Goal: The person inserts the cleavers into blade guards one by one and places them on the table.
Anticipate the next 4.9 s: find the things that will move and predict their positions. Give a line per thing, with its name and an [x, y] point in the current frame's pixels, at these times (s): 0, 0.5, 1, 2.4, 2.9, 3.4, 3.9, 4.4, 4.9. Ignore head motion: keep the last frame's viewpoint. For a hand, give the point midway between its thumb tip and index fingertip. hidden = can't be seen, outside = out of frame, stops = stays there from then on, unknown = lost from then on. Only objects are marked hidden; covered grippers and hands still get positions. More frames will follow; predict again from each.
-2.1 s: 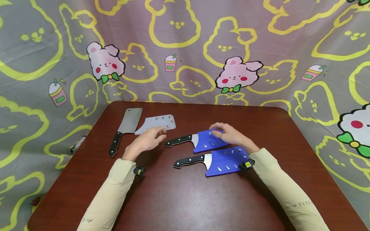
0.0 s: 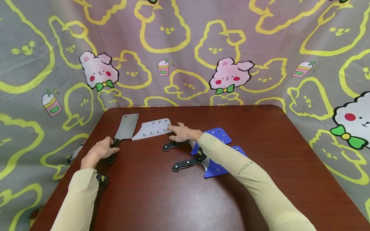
steel cleaver with black handle: [125, 131] [125, 132] [126, 131] [136, 112] [142, 108] [151, 108] [158, 108] [160, 111] [160, 113]
translucent white blade guard: [154, 128] [155, 131] [156, 131] [157, 124] [169, 115] [186, 114] [199, 119] [215, 116] [221, 112]
left hand: [113, 147] [112, 149] [112, 149] [122, 126] [126, 120] [130, 118] [133, 120] [129, 122] [129, 124]
right hand: [167, 133] [165, 131] [166, 130] [164, 121] [177, 108] [198, 102] [217, 103] [236, 100] [244, 96]

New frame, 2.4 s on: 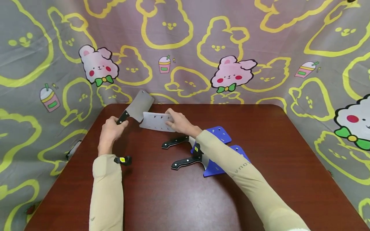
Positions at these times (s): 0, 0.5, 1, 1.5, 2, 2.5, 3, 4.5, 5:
steel cleaver with black handle: [136, 109] [143, 106] [152, 105] [160, 105] [161, 109] [161, 111] [161, 110] [173, 132] [178, 133]
translucent white blade guard: [157, 122] [170, 113] [188, 113] [201, 118] [218, 115] [223, 111] [226, 110] [235, 116] [223, 122]
left hand: [122, 123] [126, 117] [130, 115] [134, 117] [130, 119] [130, 121] [127, 121] [142, 134] [149, 133]
right hand: [165, 119] [178, 106] [200, 101] [219, 102] [239, 100] [248, 96] [250, 94] [257, 93] [246, 99]

